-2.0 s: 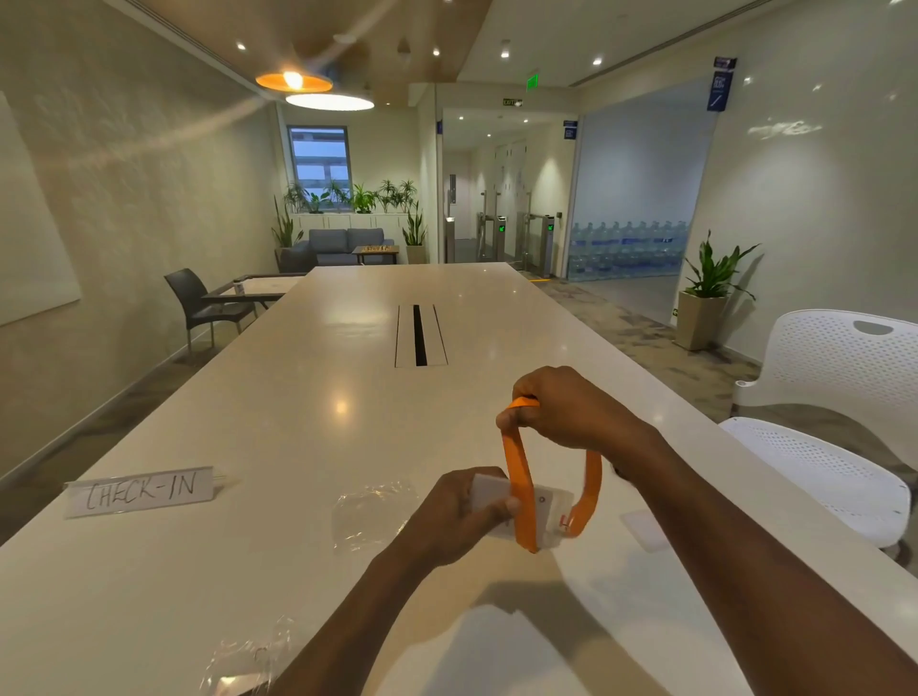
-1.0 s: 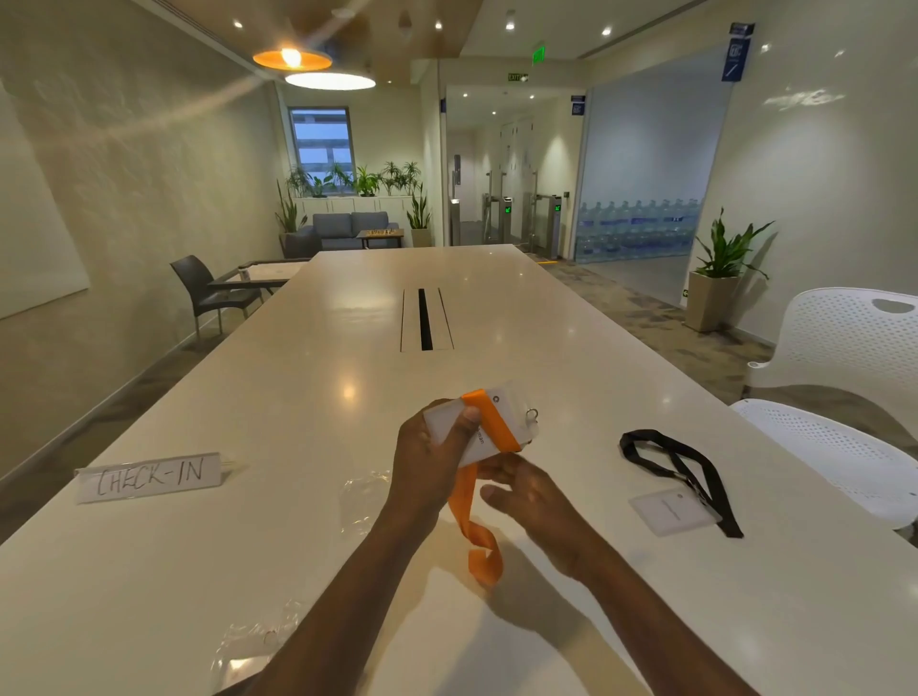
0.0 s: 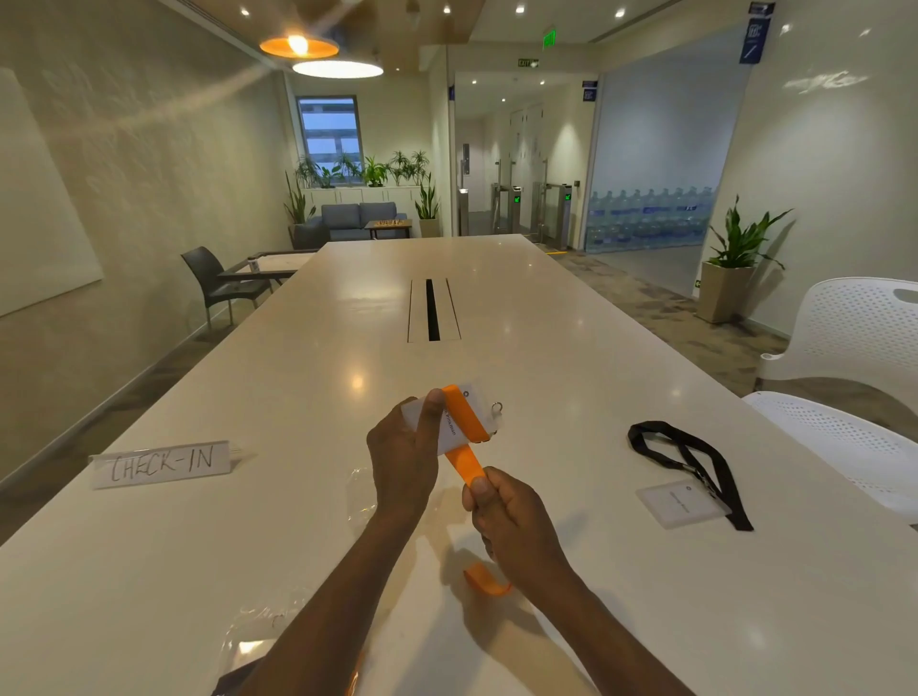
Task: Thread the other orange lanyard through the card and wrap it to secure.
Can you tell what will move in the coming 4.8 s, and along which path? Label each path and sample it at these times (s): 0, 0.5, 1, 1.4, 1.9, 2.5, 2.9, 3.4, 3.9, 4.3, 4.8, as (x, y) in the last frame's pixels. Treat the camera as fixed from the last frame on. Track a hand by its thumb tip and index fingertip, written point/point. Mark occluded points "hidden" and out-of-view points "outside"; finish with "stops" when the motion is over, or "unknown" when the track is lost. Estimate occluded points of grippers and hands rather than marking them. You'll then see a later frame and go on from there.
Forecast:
card with orange lanyard: (455, 416) (444, 420) (452, 447) (474, 499) (516, 525) (483, 469) (462, 470) (434, 479) (438, 489) (471, 508) (467, 509)
left hand: (434, 395)/(433, 410) (412, 393)/(421, 428) (430, 418)/(432, 455) (457, 460)/(465, 481) (515, 513)/(500, 509) (470, 453)/(464, 464) (448, 450)/(444, 470) (411, 451)/(413, 484) (412, 462)/(415, 471) (454, 478)/(468, 489) (475, 518)/(475, 506)
right hand: (472, 478)/(464, 508) (468, 502)/(462, 534) (482, 482)/(479, 528) (496, 395)/(508, 433) (498, 345)/(503, 368) (476, 502)/(473, 506) (462, 505)/(442, 501) (461, 536)/(468, 567) (469, 546)/(479, 586) (485, 455)/(483, 489) (481, 447)/(464, 484)

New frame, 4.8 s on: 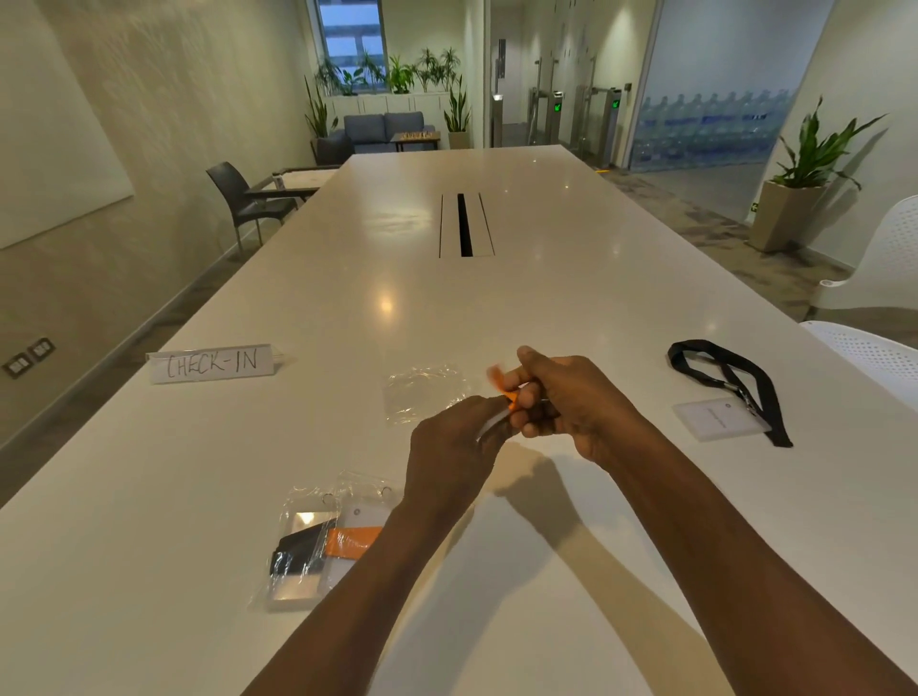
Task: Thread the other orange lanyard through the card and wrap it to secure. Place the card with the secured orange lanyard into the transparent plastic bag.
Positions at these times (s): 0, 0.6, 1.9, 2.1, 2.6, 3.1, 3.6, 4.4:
card with orange lanyard: (503, 409) (550, 422) (557, 466) stops
transparent plastic bag: (425, 393) (425, 393) (425, 393) (425, 393) (425, 389) (433, 383) (485, 364) (483, 375)
left hand: (513, 415)/(512, 406) (547, 454)/(549, 421) (565, 458)/(550, 439) (544, 449)/(539, 435) (474, 402)/(458, 390) (454, 400)/(457, 400) (481, 369)/(478, 378) (458, 368)/(461, 375)
right hand: (522, 349)/(503, 384) (548, 408)/(578, 373) (584, 441)/(594, 412) (595, 422)/(597, 410) (579, 384)/(573, 387) (577, 390)/(573, 390) (544, 360)/(538, 364) (507, 374)/(505, 388)

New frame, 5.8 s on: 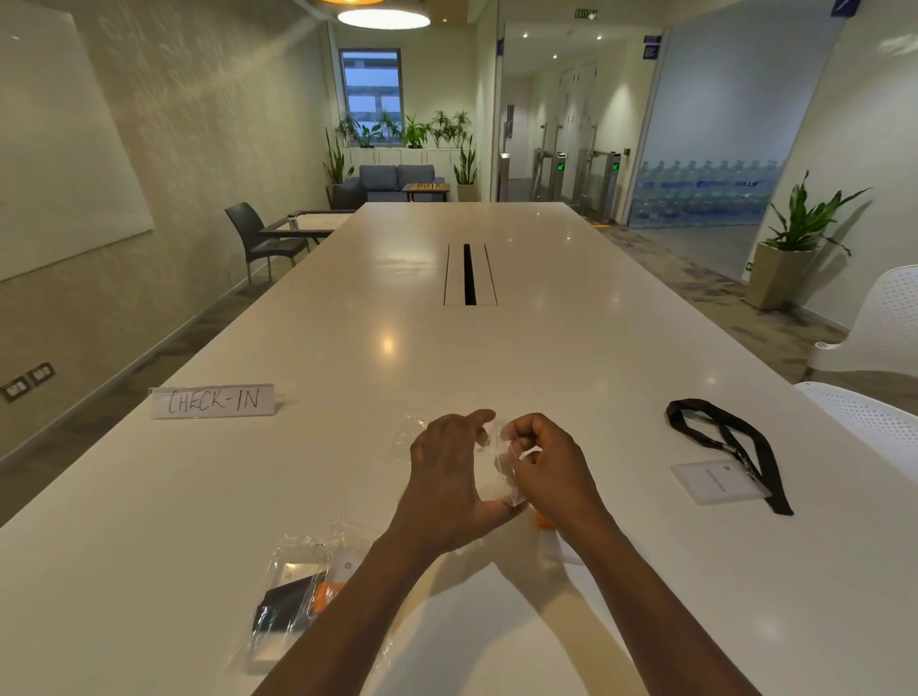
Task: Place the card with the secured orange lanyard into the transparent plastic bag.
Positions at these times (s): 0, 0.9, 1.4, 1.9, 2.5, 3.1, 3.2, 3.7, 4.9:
card with orange lanyard: (552, 528) (565, 521) (571, 529) (570, 488) (537, 489) (523, 504) (520, 507) (519, 518) (528, 544)
transparent plastic bag: (495, 462) (527, 508) (536, 522) (509, 503) (514, 498) (517, 508) (516, 510) (519, 519) (537, 546)
left hand: (521, 494)/(493, 421) (544, 540)/(526, 477) (553, 561)/(540, 500) (525, 525)/(495, 469) (538, 527)/(501, 464) (537, 527)/(512, 470) (534, 525)/(511, 468) (530, 542)/(515, 475) (555, 572)/(536, 497)
right hand: (507, 452)/(505, 436) (590, 528)/(593, 483) (570, 528)/(585, 499) (568, 482)/(585, 475) (535, 481)/(555, 463) (518, 499)/(533, 481) (516, 501)/(527, 486) (528, 492)/(525, 526) (544, 523)/(535, 530)

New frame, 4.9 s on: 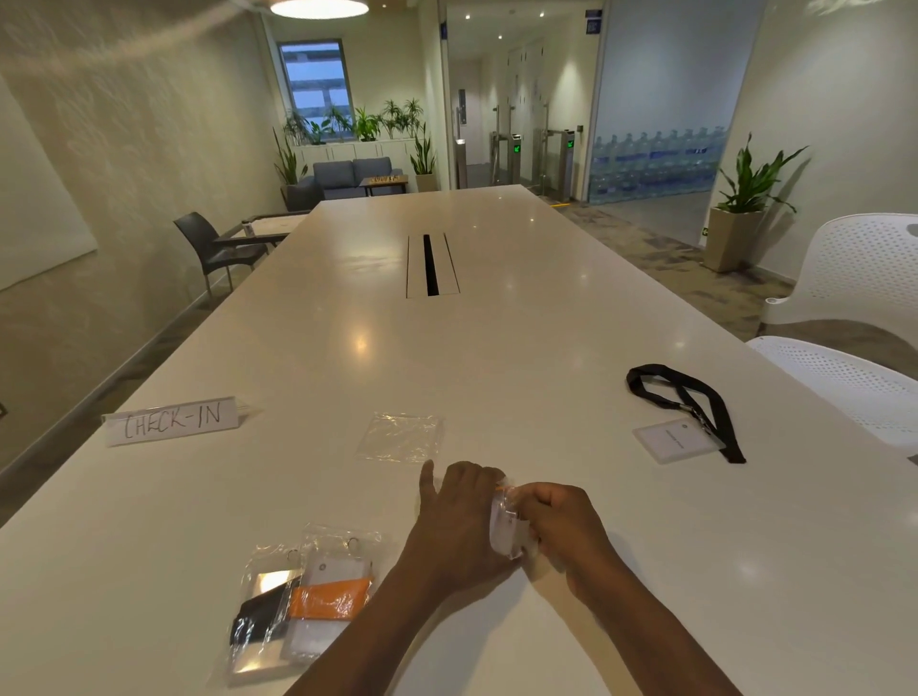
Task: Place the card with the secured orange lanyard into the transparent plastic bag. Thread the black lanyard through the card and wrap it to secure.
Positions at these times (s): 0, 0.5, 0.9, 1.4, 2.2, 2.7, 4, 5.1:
card with orange lanyard: (502, 522) (498, 501) (474, 525) (492, 516) (494, 522) (451, 546) (408, 587) (408, 587)
transparent plastic bag: (502, 522) (498, 501) (474, 525) (492, 516) (494, 522) (451, 546) (409, 590) (409, 590)
left hand: (526, 545)/(504, 476) (521, 513)/(516, 469) (515, 494)/(518, 460) (483, 464)/(495, 466) (468, 458)/(484, 462) (431, 471)/(444, 477) (442, 484)/(444, 475) (680, 450)/(637, 425)
right hand: (513, 500)/(504, 508) (523, 480)/(506, 484) (509, 488)/(510, 483) (503, 464)/(520, 437) (528, 465)/(546, 444) (492, 486)/(508, 472) (487, 488)/(486, 482) (712, 448)/(715, 436)

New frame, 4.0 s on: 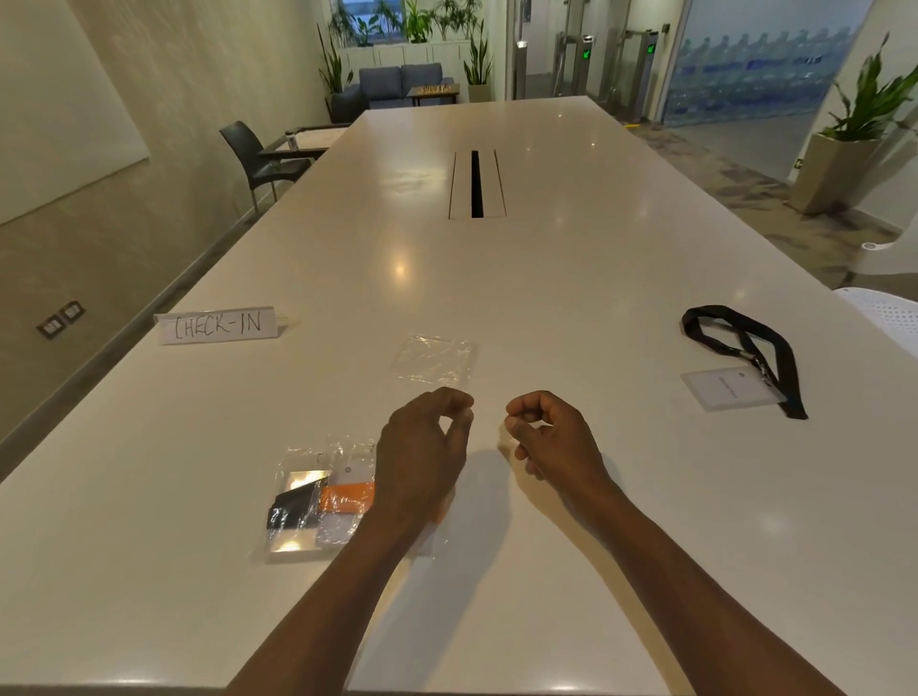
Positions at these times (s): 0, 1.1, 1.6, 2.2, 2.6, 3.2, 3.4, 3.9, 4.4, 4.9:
card with black lanyard: (730, 387) (743, 380) (705, 365) (663, 210) (604, 137) (542, 29) (573, 47) (589, 95) (588, 96) (573, 167)
left hand: (471, 408)/(475, 399) (732, 400)/(687, 369) (683, 375)/(662, 367) (633, 215)/(627, 208) (568, 153)/(556, 151) (515, 55)/(502, 57) (541, 77)/(529, 76) (561, 110)/(540, 102) (567, 109)/(544, 104) (537, 166)/(539, 173)
right hand: (517, 417)/(517, 410) (770, 401)/(776, 388) (764, 398)/(770, 393) (681, 244)/(679, 229) (624, 241)/(598, 257) (608, 315)/(602, 290) (619, 237)/(643, 201) (589, 216)/(613, 209) (623, 192)/(640, 182) (571, 258)/(551, 272)

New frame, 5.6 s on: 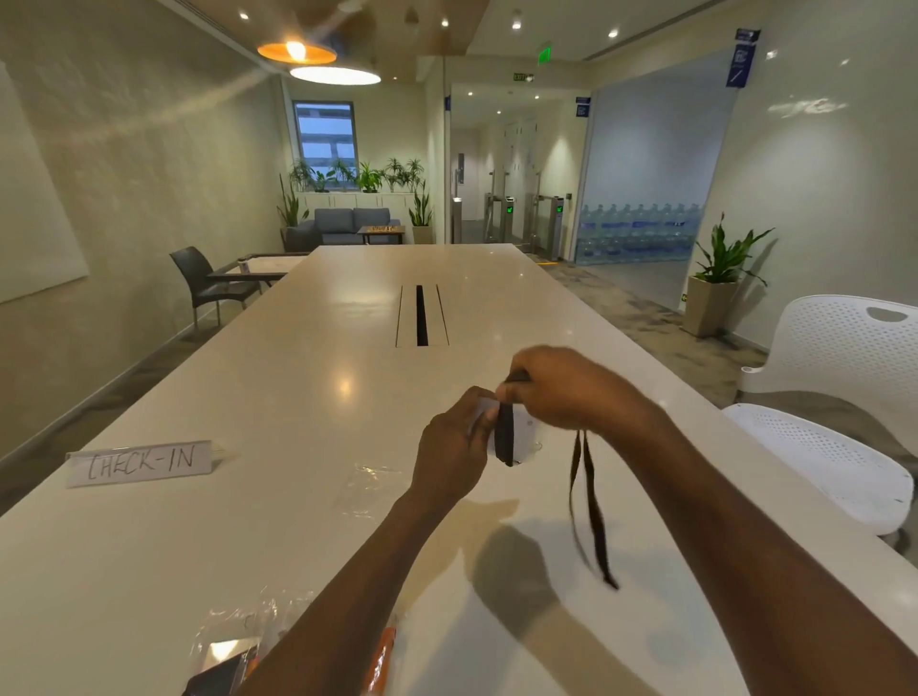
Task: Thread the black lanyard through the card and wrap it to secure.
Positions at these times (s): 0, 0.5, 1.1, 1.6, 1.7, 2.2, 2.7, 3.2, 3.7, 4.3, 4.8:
card with black lanyard: (505, 431) (540, 460) (511, 402) (495, 377) (489, 374) (466, 392) (451, 405) (464, 423) (510, 472) (511, 457) (484, 427)
left hand: (491, 408)/(497, 408) (517, 427)/(526, 437) (481, 378)/(493, 384) (461, 361)/(465, 359) (454, 358)/(460, 358) (427, 376)/(435, 377) (410, 392)/(422, 392) (442, 404)/(449, 408) (483, 442)/(496, 454) (480, 432)/(492, 443) (449, 406)/(464, 416)
right hand: (495, 380)/(511, 385) (521, 351)/(535, 366) (506, 436)/(506, 446) (476, 433)/(471, 433) (481, 430)/(471, 441) (474, 447)/(470, 482) (472, 462)/(468, 507) (475, 416)/(488, 432) (500, 367)/(510, 370) (520, 469)/(516, 467) (495, 489)/(481, 488)

